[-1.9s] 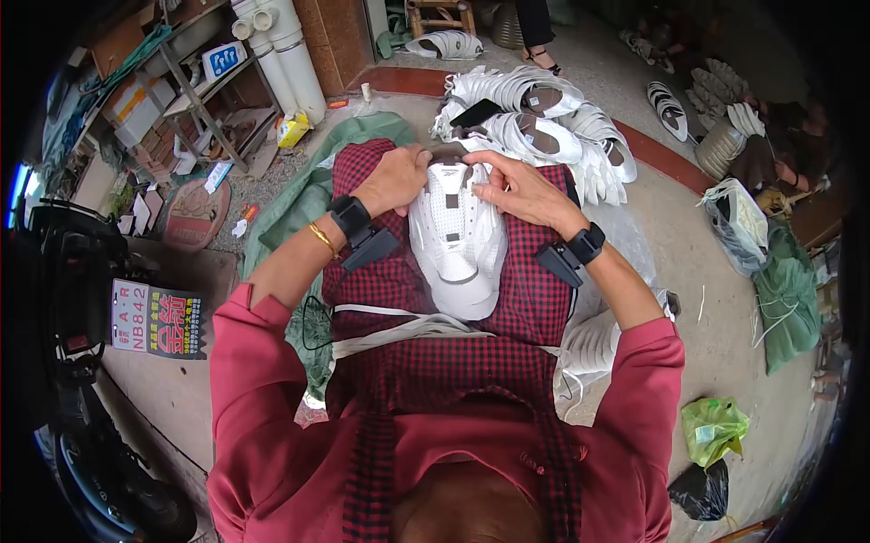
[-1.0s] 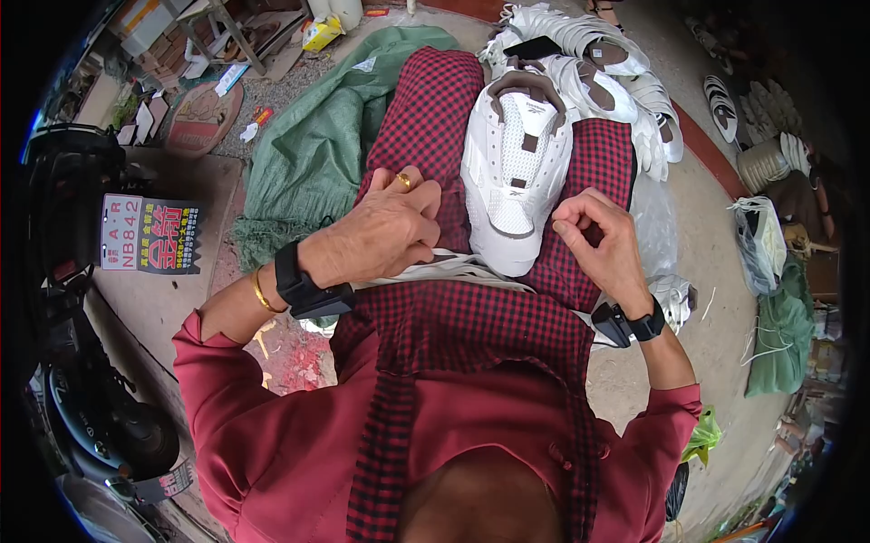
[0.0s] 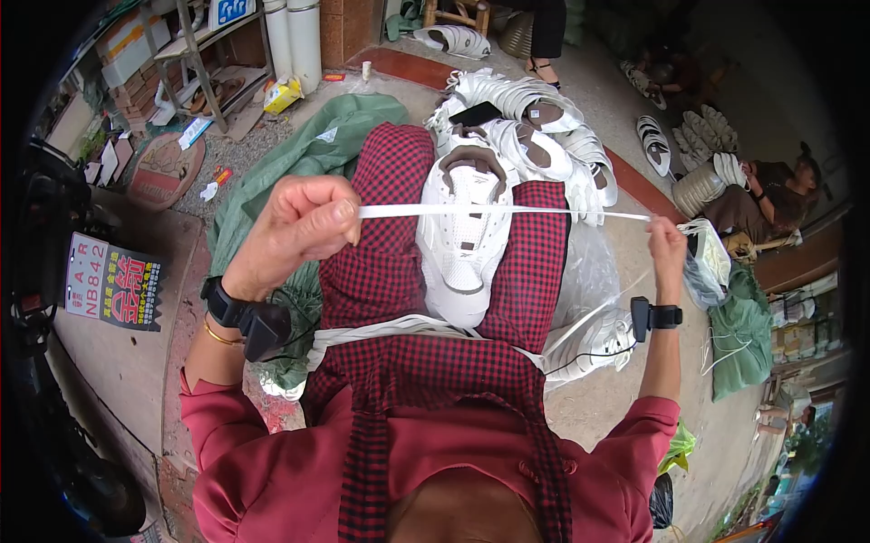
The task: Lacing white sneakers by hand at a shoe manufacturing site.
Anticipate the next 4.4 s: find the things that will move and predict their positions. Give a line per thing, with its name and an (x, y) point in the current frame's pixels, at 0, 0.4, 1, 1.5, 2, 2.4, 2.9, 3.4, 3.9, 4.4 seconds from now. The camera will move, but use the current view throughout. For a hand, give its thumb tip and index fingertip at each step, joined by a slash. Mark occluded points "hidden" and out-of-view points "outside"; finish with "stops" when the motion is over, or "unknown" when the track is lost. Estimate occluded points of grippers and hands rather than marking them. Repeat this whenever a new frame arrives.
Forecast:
white sneaker upper with brown collar: (465, 233) (465, 233) (458, 231) (451, 228) (447, 227) (447, 225) (446, 227) (449, 227) (459, 227) (455, 233)
flat white shoelace: (510, 209) (558, 280) (497, 258) (490, 249) (487, 250) (486, 252) (484, 251) (457, 247) (455, 247) (421, 237)
left hand: (351, 214)/(350, 241) (473, 303)/(469, 293) (450, 261)/(462, 236) (439, 264)/(456, 244) (438, 262)/(453, 240) (441, 263)/(457, 242) (442, 264)/(458, 243) (446, 260)/(444, 242) (448, 257)/(447, 240) (276, 215)/(274, 214)
right hand: (653, 221)/(647, 224) (484, 265)/(457, 253) (478, 264)/(483, 258) (477, 255)/(483, 252) (476, 256)/(481, 254) (475, 255)/(479, 253) (473, 254)/(476, 250) (474, 252)/(476, 243) (471, 251)/(470, 242) (473, 256)/(474, 236)

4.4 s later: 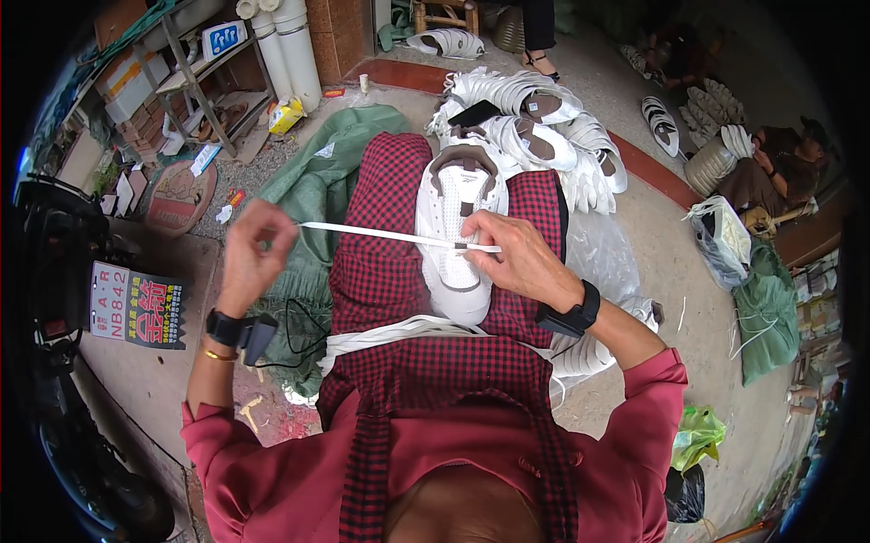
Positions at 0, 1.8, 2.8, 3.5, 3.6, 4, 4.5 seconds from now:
flat white shoelace: (421, 240) (444, 243) (459, 245) (463, 244) (465, 245) (469, 249) (459, 242)
left hand: (283, 231)/(280, 231) (418, 248)/(429, 232) (170, 231)/(170, 226) (154, 246)/(155, 245) (152, 248)/(152, 247) (147, 241)/(145, 234) (359, 171)/(365, 162)
right hand: (475, 254)/(474, 234) (487, 250)/(493, 238) (699, 263)/(699, 265) (747, 313)/(746, 313) (751, 320)/(752, 319) (752, 313)/(754, 306) (553, 187)/(549, 185)

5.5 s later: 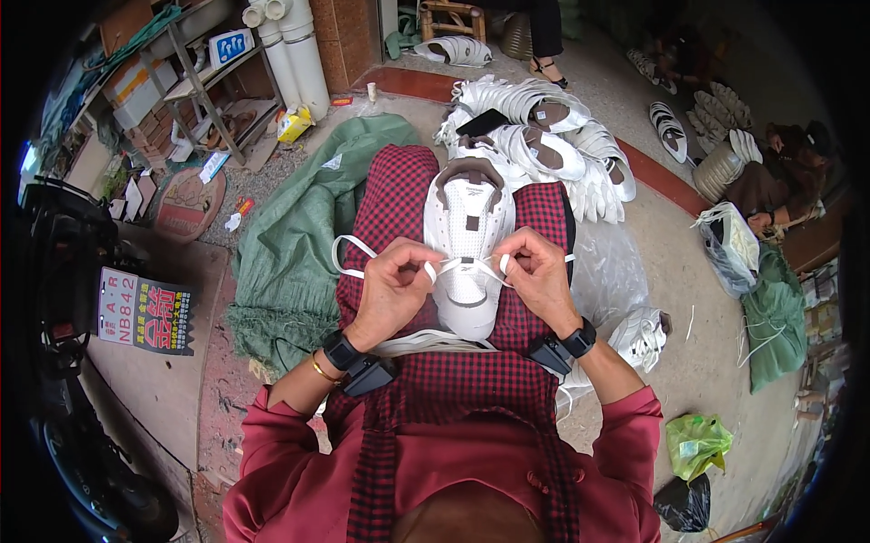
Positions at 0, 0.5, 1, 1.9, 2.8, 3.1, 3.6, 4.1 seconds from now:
white sneaker upper with brown collar: (469, 244) (472, 246) (475, 239) (455, 244) (456, 243) (454, 243) (464, 262) (468, 249)
left hand: (431, 269)/(440, 259) (433, 267)/(436, 260) (442, 256)/(443, 248) (415, 259)/(431, 245) (431, 255)/(432, 249) (434, 246)/(422, 242) (466, 227)/(462, 230) (471, 224)/(480, 222)
right hand: (501, 257)/(499, 254) (496, 264)/(493, 261) (499, 252)/(489, 247) (488, 271)/(480, 250) (489, 251)/(480, 248) (468, 245)/(478, 241) (473, 218)/(474, 225) (489, 208)/(486, 210)

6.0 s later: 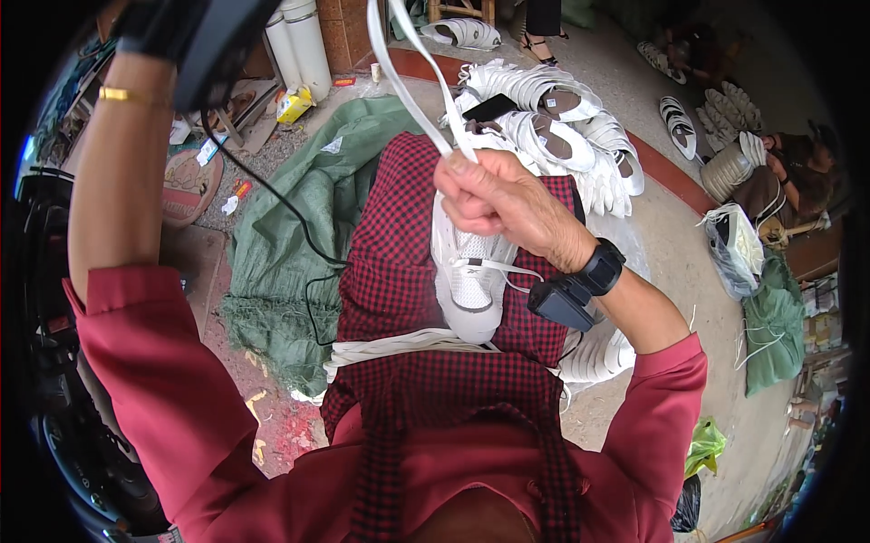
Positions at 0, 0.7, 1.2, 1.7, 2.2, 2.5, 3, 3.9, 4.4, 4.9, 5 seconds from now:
white sneaker upper with brown collar: (473, 258) (477, 250) (476, 248) (474, 248) (476, 241) (475, 247) (478, 251) (481, 247) (480, 245) (484, 239) (481, 235)
flat white shoelace: (455, 152) (468, 171) (470, 261) (468, 262) (474, 256) (471, 263) (478, 262) (487, 264) (487, 264) (486, 147) (495, 158)
right hand: (457, 152)/(464, 199) (470, 165)/(475, 201) (462, 175)/(472, 210) (450, 178)/(461, 210) (454, 174)/(467, 206) (450, 180)/(462, 211) (448, 175)/(466, 208) (465, 143)/(474, 177) (465, 146)/(476, 178) (426, 60)/(430, 65) (451, 63)/(457, 72)

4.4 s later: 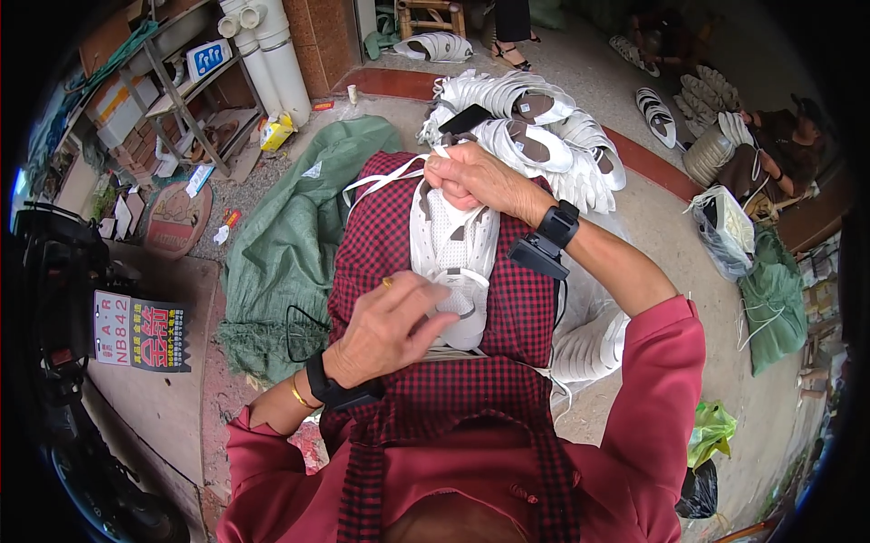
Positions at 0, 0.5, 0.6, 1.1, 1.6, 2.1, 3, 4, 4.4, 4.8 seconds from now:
white sneaker upper with brown collar: (454, 255) (459, 248) (455, 245) (464, 250) (454, 225) (459, 252) (459, 252) (464, 254) (484, 249) (454, 259)
flat white shoelace: (462, 273) (450, 159) (458, 168) (506, 202) (288, 339) (623, 293) (462, 248) (439, 243) (389, 223) (369, 241)
left hand: (451, 320)/(447, 292) (452, 333)/(466, 312) (450, 321)/(459, 306) (451, 256)/(439, 241) (431, 270)/(422, 259) (429, 277)/(447, 234) (296, 227)/(306, 243) (446, 254)/(430, 238) (472, 241)/(452, 227) (437, 248)/(427, 239)
right hand: (428, 160)/(443, 190) (382, 81)/(388, 86) (405, 81)/(413, 90) (532, 93)/(529, 105) (293, 323)/(316, 360) (617, 0)/(585, 139) (626, 207)/(619, 214) (475, 247)/(469, 253) (491, 241)/(490, 237) (458, 253)/(460, 249)

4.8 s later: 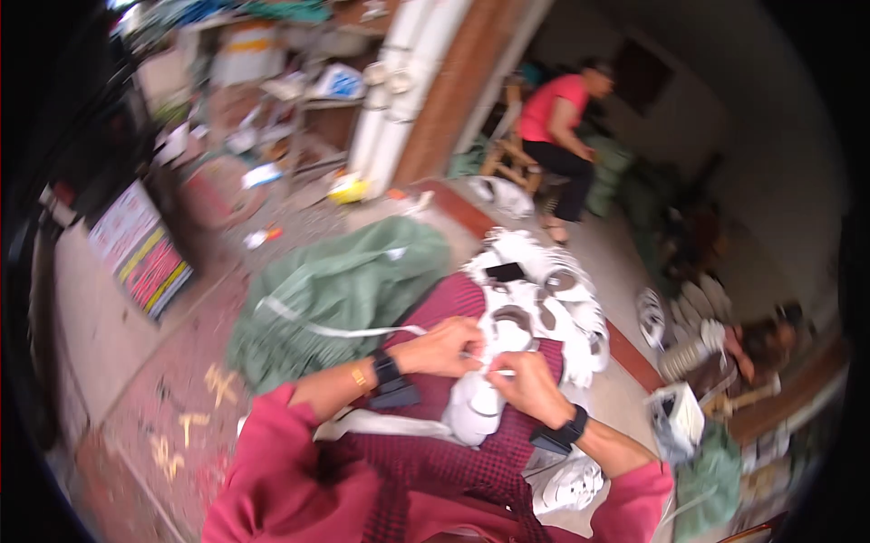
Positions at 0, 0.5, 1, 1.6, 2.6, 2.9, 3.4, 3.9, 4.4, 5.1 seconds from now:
flat white shoelace: (428, 334) (472, 361) (467, 358) (461, 361) (495, 373) (507, 379) (511, 384) (488, 373) stops
left hand: (475, 364)/(472, 354) (472, 367)/(467, 356) (463, 355)/(458, 350) (465, 360)/(455, 361) (296, 218)/(305, 213) (167, 158)/(173, 139) (258, 182)/(263, 163) (472, 345)/(478, 340) (464, 357)/(468, 352) (467, 361)/(471, 353)
right hand: (493, 374)/(495, 372) (483, 374)/(483, 372) (477, 369)/(477, 367) (480, 371)/(482, 370) (652, 385)/(652, 376) (723, 392)/(725, 388) (636, 390)/(636, 384) (515, 374)/(519, 374) (509, 381)/(512, 378) (503, 372)/(502, 360)

